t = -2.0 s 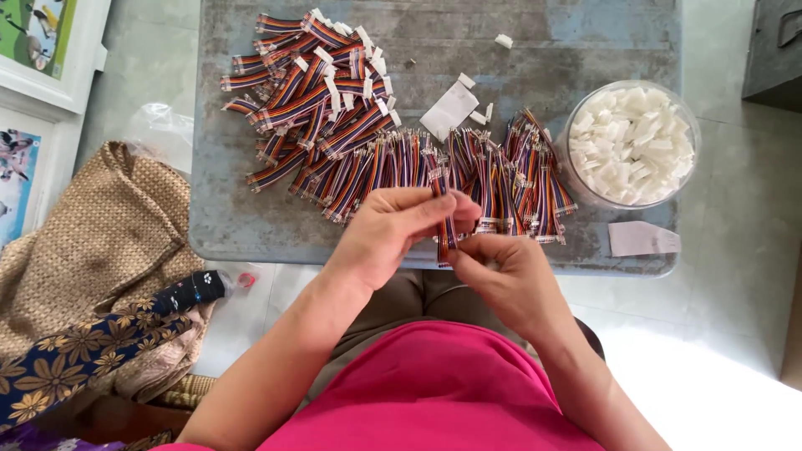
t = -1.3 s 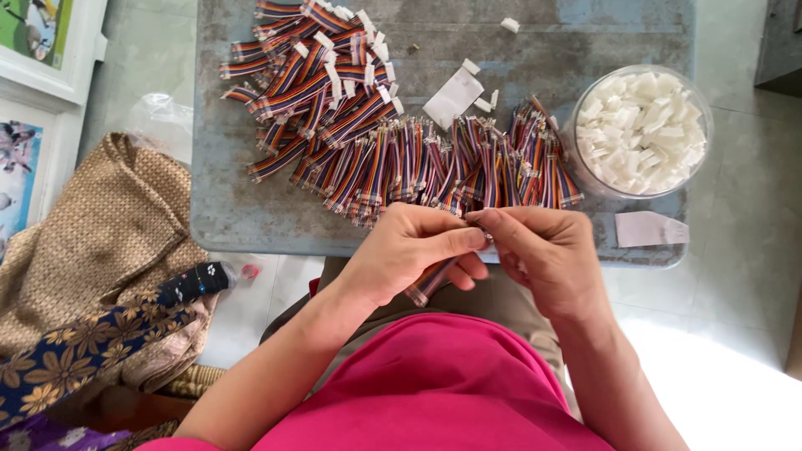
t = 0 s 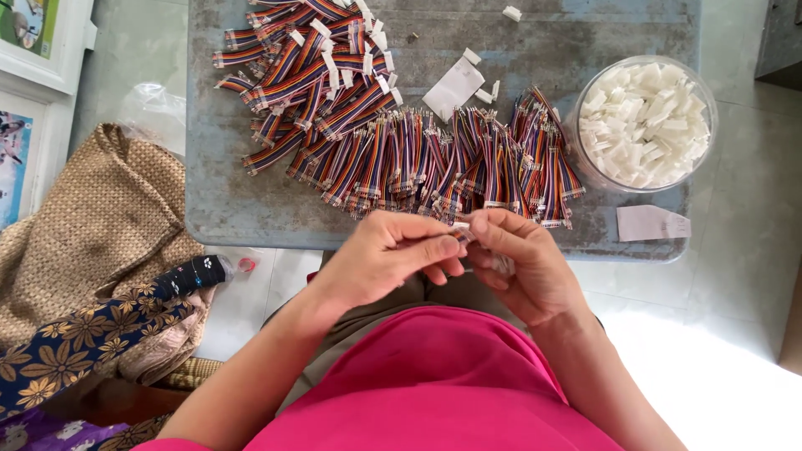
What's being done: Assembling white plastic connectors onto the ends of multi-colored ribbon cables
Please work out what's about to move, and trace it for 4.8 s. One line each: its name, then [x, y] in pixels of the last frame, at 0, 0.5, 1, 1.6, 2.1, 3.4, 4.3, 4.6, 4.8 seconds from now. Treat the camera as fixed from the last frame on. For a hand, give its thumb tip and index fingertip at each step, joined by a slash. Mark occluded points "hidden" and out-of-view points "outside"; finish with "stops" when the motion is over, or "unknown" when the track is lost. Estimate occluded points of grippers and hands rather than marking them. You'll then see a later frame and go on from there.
multi-colored ribbon cable: [432, 244] [413, 264] [415, 265] [444, 257] [449, 245] [443, 237] [442, 223] [445, 218] [446, 213]
white plastic connector: [461, 227] [470, 242] [472, 251] [469, 251] [464, 244] [455, 235] [455, 223] [458, 214] [464, 213]
handful of white connectors: [501, 264] [516, 274] [515, 262] [513, 248] [512, 251] [499, 249] [495, 240] [497, 251] [501, 256]
left hand: [455, 243]/[464, 257] [453, 264]/[453, 276] [454, 265]/[451, 280] [447, 264]/[458, 268] [448, 252]/[459, 258] [433, 238]/[428, 256] [433, 230]/[433, 233] [439, 215]/[446, 197] [443, 224]/[438, 217]
right hand: [474, 224]/[463, 223] [477, 250]/[465, 236] [483, 264]/[477, 244] [472, 257]/[468, 239] [461, 253]/[467, 239] [449, 239]/[454, 230] [451, 231]/[454, 223] [458, 223]/[457, 215] [467, 218]/[463, 212]

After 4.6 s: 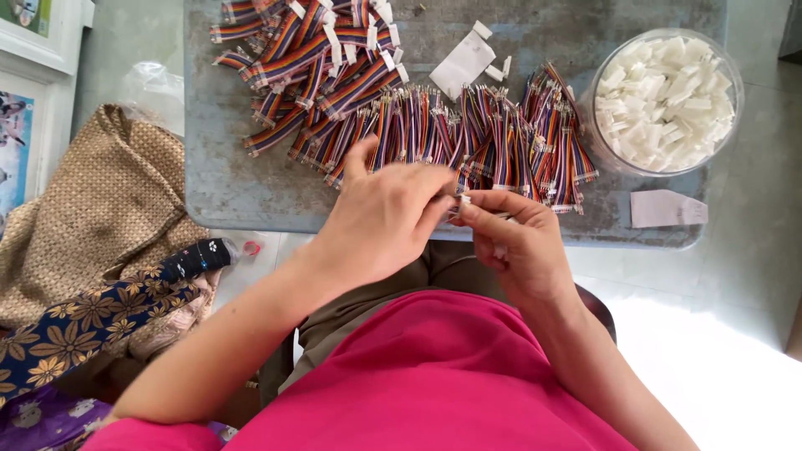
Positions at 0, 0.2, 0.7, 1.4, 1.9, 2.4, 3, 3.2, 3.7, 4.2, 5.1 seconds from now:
multi-colored ribbon cable: [451, 204] [452, 200] [449, 199] [352, 24] [333, 53] stops
white plastic connector: [465, 200] [471, 200] [463, 201] [415, 122] [379, 64] stops
multi-colored ribbon cable: hidden hidden hidden hidden hidden [495, 185] [499, 172] [494, 151] [473, 176] [451, 211] [448, 251]
handful of white connectors: [504, 238] [508, 243] [500, 243] [533, 218] [556, 201] [527, 200] [526, 232] [525, 246] [515, 230] [522, 225] [536, 213]
left hand: [445, 201]/[452, 182] [448, 210]/[443, 203] [434, 199]/[438, 188] [358, 43]/[349, 8] [483, 189]/[488, 181] [483, 192]/[488, 186] [504, 188]/[518, 180] [500, 178]/[504, 175] [484, 190]/[500, 192] [473, 185]/[489, 185] [482, 233]/[487, 245]
right hand: [464, 209]/[463, 201] [473, 204]/[469, 198] [466, 208]/[464, 201] [539, 190]/[533, 201] [515, 190]/[520, 187] [496, 188]/[504, 190] [502, 201]/[493, 190] [509, 198]/[480, 205] [470, 225]/[464, 231] [500, 216]/[487, 210] [483, 202]/[473, 201]

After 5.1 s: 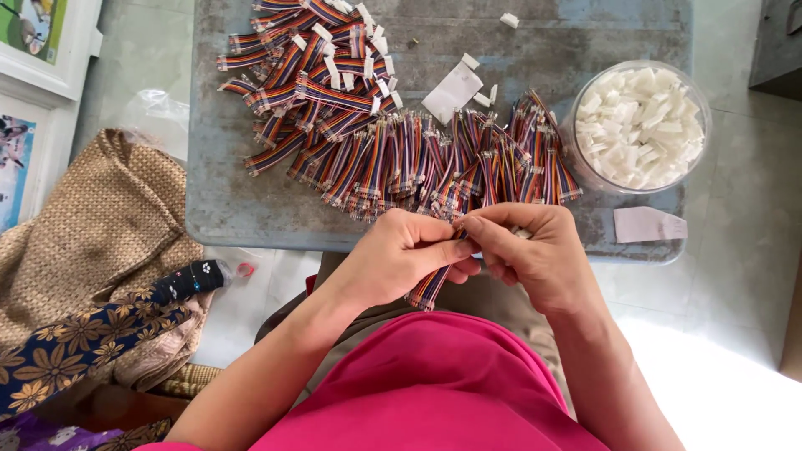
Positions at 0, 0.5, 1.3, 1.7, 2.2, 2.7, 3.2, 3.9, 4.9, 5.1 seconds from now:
multi-colored ribbon cable: [439, 269] [434, 278] [435, 276] [424, 278] [424, 261] [442, 244] [442, 254] [418, 271] [432, 263] [448, 255]
handful of white connectors: [520, 233] hidden hidden hidden [499, 265] [504, 252] [508, 280] [524, 280] [515, 255] [516, 253]
left hand: [470, 252]/[475, 264] [469, 248]/[475, 265] [470, 248]/[465, 273] [460, 252]/[469, 261] [454, 238]/[462, 247] [452, 250]/[458, 259] [457, 257]/[465, 269] [456, 272]/[456, 284] [444, 268]/[444, 279] [448, 260]/[453, 272]
right hand: [470, 224]/[462, 223] [472, 223]/[460, 220] [472, 232]/[461, 221] [464, 224]/[457, 220] [476, 215]/[454, 212] [492, 221]/[475, 213] [468, 259]/[458, 239] [482, 261]/[471, 239] [477, 263]/[468, 246] [471, 259]/[471, 244]

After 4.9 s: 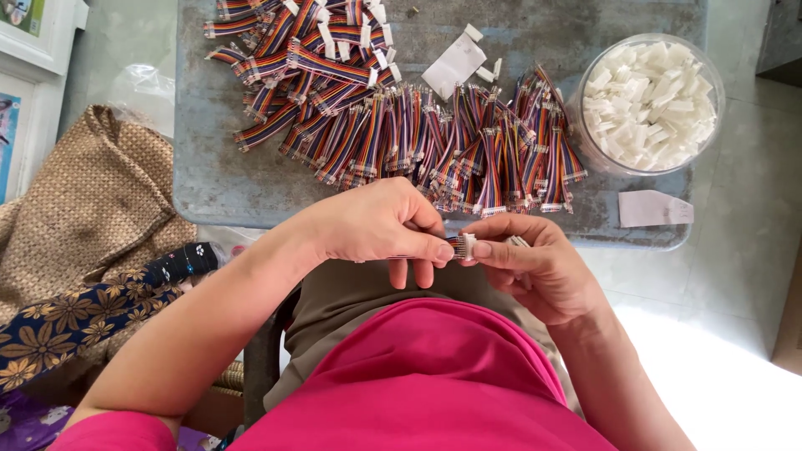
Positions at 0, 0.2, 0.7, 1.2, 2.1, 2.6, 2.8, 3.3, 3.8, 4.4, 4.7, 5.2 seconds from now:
multi-colored ribbon cable: [432, 251] [448, 243] [454, 233] [449, 228] [353, 87] stops
white plastic connector: [469, 244] [467, 237] [473, 229] [462, 227] [358, 43] stops
multi-colored ribbon cable: hidden hidden hidden hidden hidden [452, 144] [474, 153] [458, 176] [451, 177] [428, 214] [431, 227] [435, 259]
multi-colored ribbon cable: hidden hidden hidden hidden hidden [459, 162] [487, 169] [446, 172] [489, 171] hidden hidden hidden
handful of white connectors: [518, 244] [519, 242] [521, 240] [507, 245] hidden hidden hidden [493, 261] [486, 259] [479, 256] hidden hidden
left hand: [444, 256]/[444, 268] [448, 248]/[454, 261] [447, 237]/[448, 255] [440, 226]/[434, 242] [455, 175]/[456, 169] [398, 142]/[405, 141] [428, 193]/[431, 188] [450, 200]/[475, 191] [464, 202]/[481, 202] [436, 183]/[450, 180] [451, 199]/[469, 195] [471, 232]/[482, 245]
right hand: [478, 252]/[469, 235] [472, 247]/[472, 233] [472, 236]/[475, 227] [454, 236]/[459, 224] [483, 206]/[476, 197] [441, 213]/[425, 202] [448, 189]/[443, 226] [456, 222]/[453, 237] [447, 219]/[450, 241] [434, 255]/[438, 271] [466, 246]/[453, 253] [469, 210]/[462, 198]

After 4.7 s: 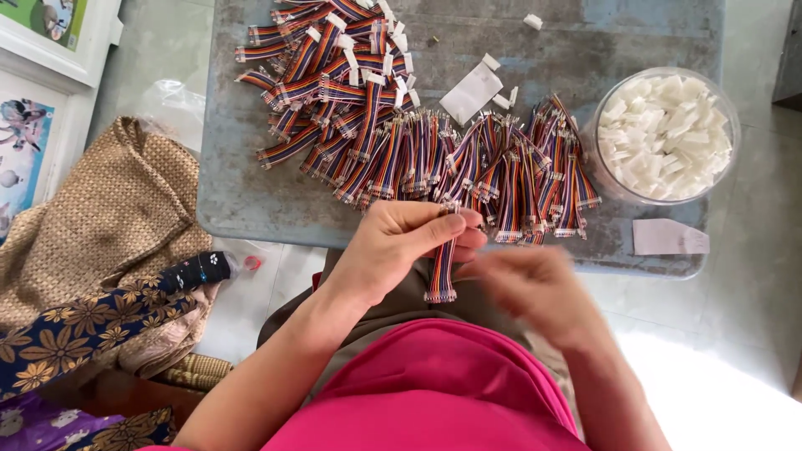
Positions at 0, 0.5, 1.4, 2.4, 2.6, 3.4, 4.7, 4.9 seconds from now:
multi-colored ribbon cable: [445, 254] [448, 286] [459, 262] [455, 262] [453, 269] [453, 273] [466, 238] [465, 238]
left hand: [466, 228]/[483, 224] [484, 261]/[495, 273] [474, 259]/[491, 261] [456, 250]/[467, 257] [462, 256]/[469, 264] [457, 280]/[474, 263] [476, 242]/[482, 250] [471, 244]/[477, 251]
right hand: [478, 273]/[465, 279] [482, 238]/[475, 226] [488, 208]/[481, 211] [488, 214]/[482, 223] [486, 217]/[482, 226] [482, 218]/[476, 220] [497, 214]/[469, 230] [498, 217]/[466, 226]

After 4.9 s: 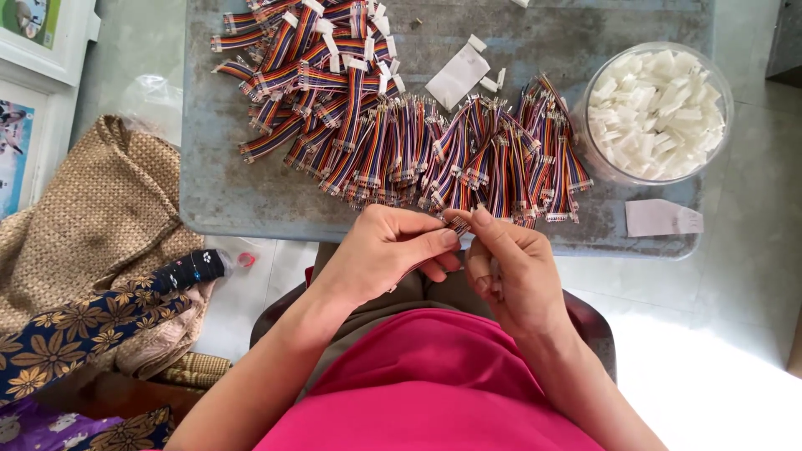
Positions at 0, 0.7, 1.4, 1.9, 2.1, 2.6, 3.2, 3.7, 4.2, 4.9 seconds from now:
multi-colored ribbon cable: [449, 233] [450, 232] [446, 232] [444, 233] [444, 233] [443, 232] [444, 238] [439, 222] [455, 262] [442, 265]
white plastic connector: hidden hidden hidden hidden hidden hidden hidden [476, 234] [460, 243] [464, 261]
handful of white connectors: [494, 283] hidden hidden [506, 247] [507, 246] [491, 279] [494, 270] [496, 263] [496, 280] [508, 286]
left hand: [455, 239]/[462, 246] [455, 242]/[462, 241] [454, 241]/[459, 241] [453, 242]/[458, 243] [452, 240]/[458, 242] [450, 244]/[457, 244] [455, 249]/[463, 254] [437, 229]/[449, 227] [457, 276]/[464, 279] [445, 277]/[448, 285]
right hand: [482, 210]/[450, 221] [473, 221]/[466, 224] [470, 224]/[464, 229] [466, 225]/[461, 227] [465, 223]/[459, 224] [464, 219]/[450, 223] [459, 224]/[449, 222] [487, 237]/[465, 214] [469, 241]/[461, 227] [476, 265]/[465, 248]

